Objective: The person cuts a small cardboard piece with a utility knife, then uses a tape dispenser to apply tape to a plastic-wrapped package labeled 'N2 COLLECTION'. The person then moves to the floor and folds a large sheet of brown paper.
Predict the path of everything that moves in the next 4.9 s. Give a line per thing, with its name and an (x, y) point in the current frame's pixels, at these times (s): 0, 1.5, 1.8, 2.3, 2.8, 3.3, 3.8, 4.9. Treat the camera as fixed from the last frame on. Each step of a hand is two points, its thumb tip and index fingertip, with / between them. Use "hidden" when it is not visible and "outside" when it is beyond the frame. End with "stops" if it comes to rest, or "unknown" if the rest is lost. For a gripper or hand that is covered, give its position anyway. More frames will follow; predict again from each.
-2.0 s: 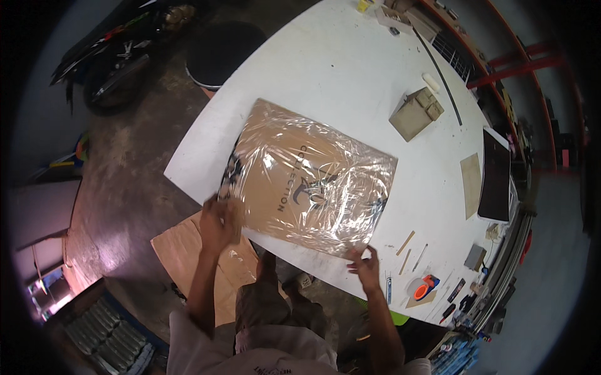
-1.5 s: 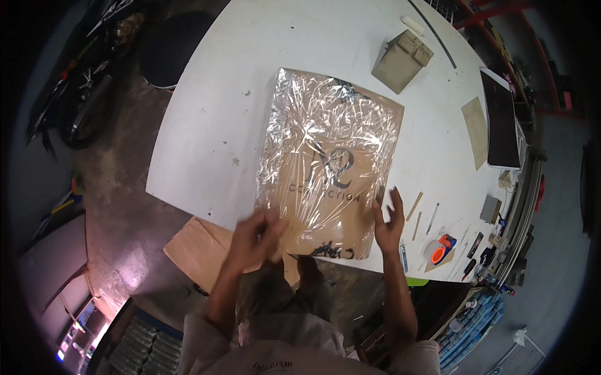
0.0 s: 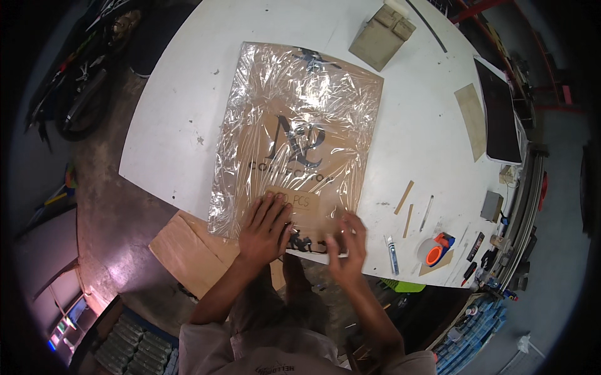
blue and orange tape dispenser: (436, 250) (363, 241) (362, 245) (350, 248) (319, 251) (311, 241) (350, 231) (349, 256)
left hand: (289, 226)/(288, 206) (306, 239)/(302, 218) (305, 235)/(301, 210) (306, 236)/(309, 227) (297, 230)/(302, 237) (283, 234)/(284, 231) (307, 240)/(305, 215) (304, 233)/(302, 206)
right hand: (334, 237)/(344, 218) (377, 262)/(383, 217) (374, 262)/(382, 222) (365, 265)/(371, 226) (344, 269)/(344, 238) (337, 266)/(338, 235) (366, 264)/(379, 229) (355, 280)/(369, 254)

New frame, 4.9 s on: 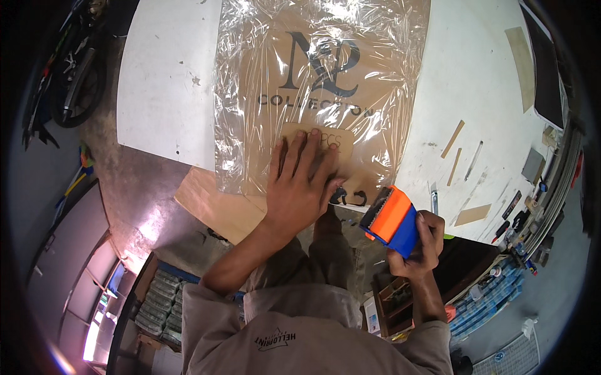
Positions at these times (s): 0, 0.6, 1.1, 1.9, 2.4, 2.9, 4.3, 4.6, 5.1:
blue and orange tape dispenser: (394, 222) (389, 224) (385, 222) (390, 224) (366, 240) (356, 230) (429, 166) (427, 166) (424, 169)
left hand: (337, 180)/(333, 148) (337, 183)/(329, 151) (335, 180)/(328, 146) (335, 197)/(327, 166) (335, 228)/(339, 218) (320, 199)/(325, 201) (277, 141)/(273, 139) (276, 141)/(273, 142) (264, 137)/(264, 132)
right hand: (395, 242)/(415, 215) (390, 245)/(410, 217) (388, 242)/(406, 214) (388, 244)/(411, 217) (370, 251)/(387, 232) (369, 243)/(378, 226) (445, 195)/(431, 155) (443, 195)/(430, 155) (442, 196)/(428, 160)

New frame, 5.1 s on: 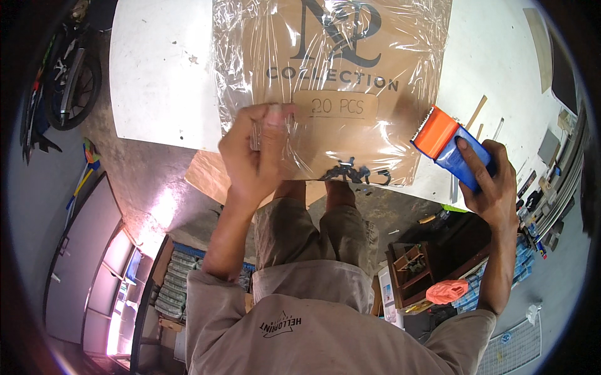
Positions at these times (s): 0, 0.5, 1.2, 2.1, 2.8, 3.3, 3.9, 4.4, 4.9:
blue and orange tape dispenser: (451, 148) (454, 148) (461, 152) (459, 156) (433, 115) (429, 115) (424, 109) (425, 106) (445, 120)
left hand: (276, 115)/(275, 108) (292, 114)/(292, 114) (316, 131)/(323, 118) (303, 126)/(299, 114) (265, 90)/(258, 86) (269, 86)/(261, 84) (288, 99)/(270, 78) (322, 140)/(285, 78) (408, 150)/(382, 83)
right hand: (467, 177)/(458, 140) (469, 177)/(461, 140) (472, 183)/(472, 146) (471, 186)/(467, 150) (462, 147)/(436, 109) (460, 142)/(432, 105) (455, 137)/(425, 97) (455, 138)/(426, 96) (470, 146)/(444, 107)

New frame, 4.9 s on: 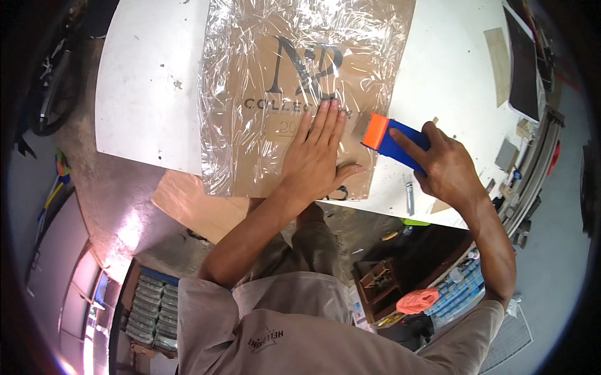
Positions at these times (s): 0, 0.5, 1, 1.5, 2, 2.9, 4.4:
blue and orange tape dispenser: (394, 141) (399, 172) (402, 203) (411, 214) (412, 223) (380, 224) (376, 236)
left hand: (364, 168)/(340, 112) (371, 158)/(358, 111) (356, 202)/(354, 173) (266, 171)/(238, 147) (261, 121)/(249, 114) (332, 207)/(333, 194) (328, 222)/(337, 220)
right hand: (418, 161)/(393, 130) (421, 176)/(413, 162) (419, 233)/(404, 193) (420, 238)/(413, 206) (420, 241)/(415, 219) (389, 242)/(389, 221) (386, 252)/(379, 238)

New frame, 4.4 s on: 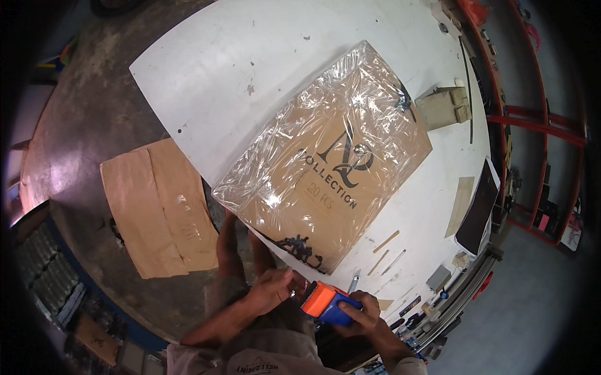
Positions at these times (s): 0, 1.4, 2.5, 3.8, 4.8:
blue and orange tape dispenser: (330, 305) (356, 237) (350, 225) hidden (397, 234)
left hand: (299, 277)/(305, 279) (285, 170)/(280, 166) (303, 215)/(308, 177) (342, 252)/(351, 212) (281, 175)/(280, 131)
right hand: (332, 322)/(336, 305) (354, 266)/(355, 233) (354, 252)/(348, 219) (346, 265)/(347, 254) (391, 243)/(404, 238)

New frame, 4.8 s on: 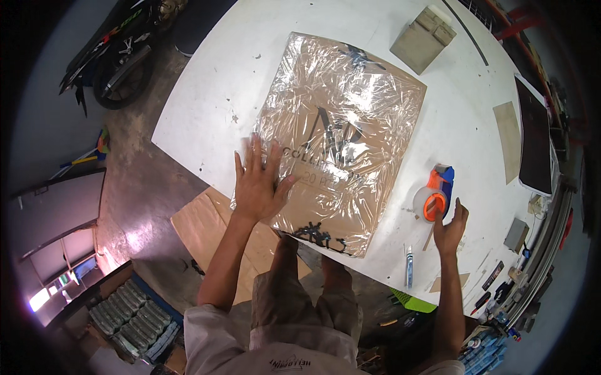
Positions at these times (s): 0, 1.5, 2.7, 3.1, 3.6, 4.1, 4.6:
plastic-wrapped N2 COLLECTION package: (332, 135) (291, 271) outside outside outside outside outside
small cardboard label marked 20 PCS: (319, 179) (324, 309) outside outside outside outside hidden
left hand: (286, 175)/(265, 140) (272, 311)/(255, 299) outside outside outside outside (250, 370)/(253, 369)
right hand: (438, 209)/(451, 198) (356, 259)/(361, 242) outside/(211, 374) outside outside outside outside

